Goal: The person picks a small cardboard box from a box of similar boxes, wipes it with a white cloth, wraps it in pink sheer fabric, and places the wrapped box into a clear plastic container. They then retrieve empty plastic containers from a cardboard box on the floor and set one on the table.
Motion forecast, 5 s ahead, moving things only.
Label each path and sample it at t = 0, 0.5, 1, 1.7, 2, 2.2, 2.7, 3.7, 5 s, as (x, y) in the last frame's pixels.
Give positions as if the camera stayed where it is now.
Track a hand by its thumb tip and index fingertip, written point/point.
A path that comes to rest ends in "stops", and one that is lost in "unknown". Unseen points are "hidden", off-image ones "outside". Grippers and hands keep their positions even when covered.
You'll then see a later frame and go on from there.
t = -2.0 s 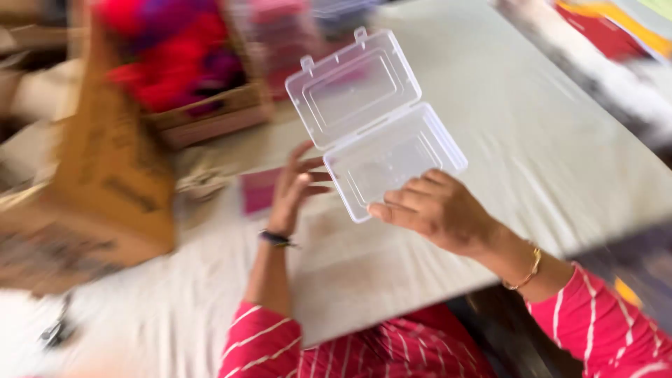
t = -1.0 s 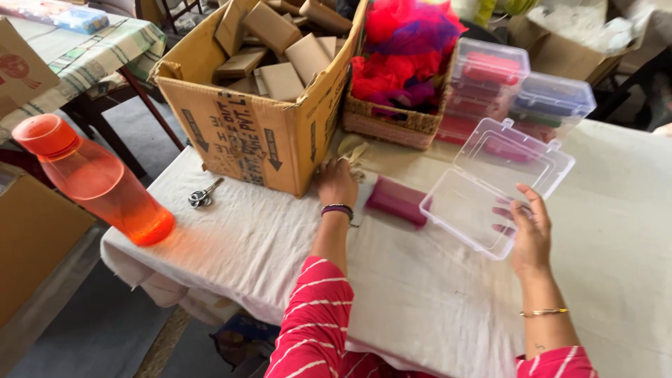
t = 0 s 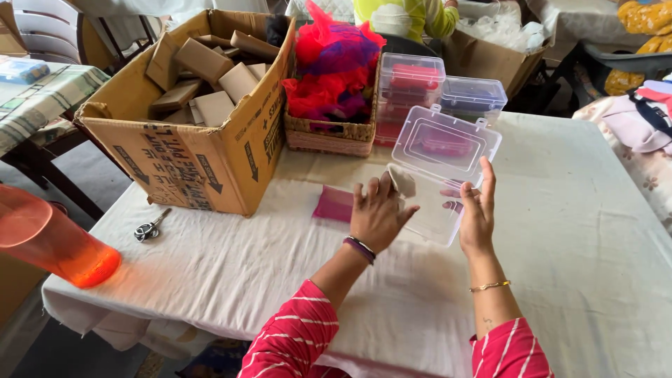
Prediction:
clear hinged plastic container: (439, 173) (439, 180) (430, 182) (406, 167) (413, 172) (426, 175) (409, 174) (406, 162) (415, 184)
off-white wiping cloth: (400, 182) (400, 207) (397, 209) (406, 210) (404, 199) (404, 194) (388, 215) (406, 212) (418, 224)
left hand: (420, 211)/(397, 193) (394, 182)/(386, 166) (394, 181)/(403, 186) (371, 169)/(382, 171) (383, 177)/(391, 181) (392, 181)/(397, 191) (378, 176)/(378, 182) (372, 174)/(382, 177) (376, 185)/(388, 188)
right hand: (464, 183)/(482, 159) (467, 185)/(479, 160) (399, 226)/(390, 211) (414, 217)/(414, 211) (406, 214)/(404, 201) (400, 218)/(401, 201) (394, 227)/(393, 224) (416, 221)/(416, 213) (405, 238)/(402, 237)

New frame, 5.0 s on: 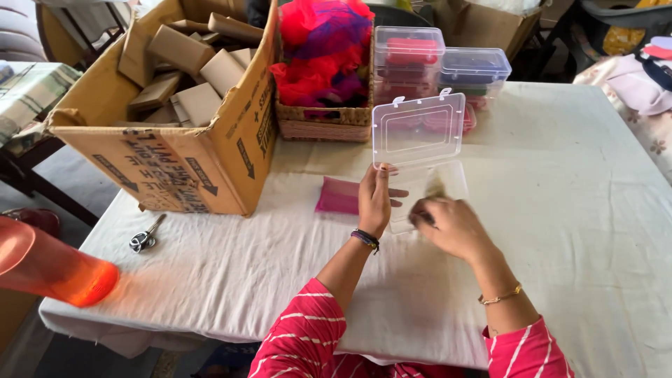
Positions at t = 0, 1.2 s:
clear hinged plastic container: (420, 163) (428, 196)
off-white wiping cloth: (428, 204) (450, 193)
left hand: (380, 166)/(392, 168) (431, 191)/(403, 155)
right hand: (413, 219)/(410, 218) (457, 184)/(454, 178)

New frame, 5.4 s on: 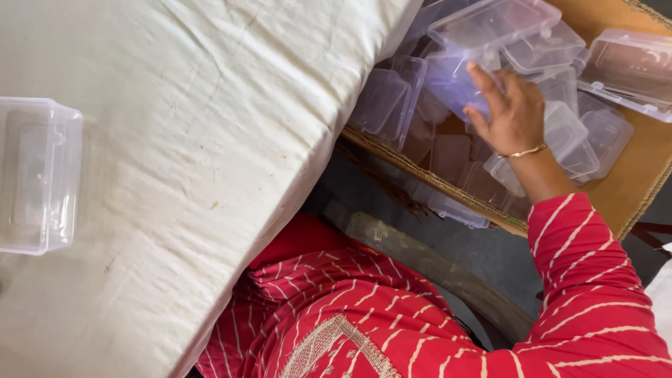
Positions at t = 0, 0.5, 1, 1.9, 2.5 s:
clear bluish plastic container: (478, 58) (499, 53) (491, 65) hidden hidden
clear hinged plastic container: (541, 147) (541, 147) (488, 154) hidden hidden
right hand: (462, 110)/(473, 66) (486, 79)/(548, 12) (480, 145)/(483, 132) (400, 151)/(389, 137) (81, 289)/(15, 275)

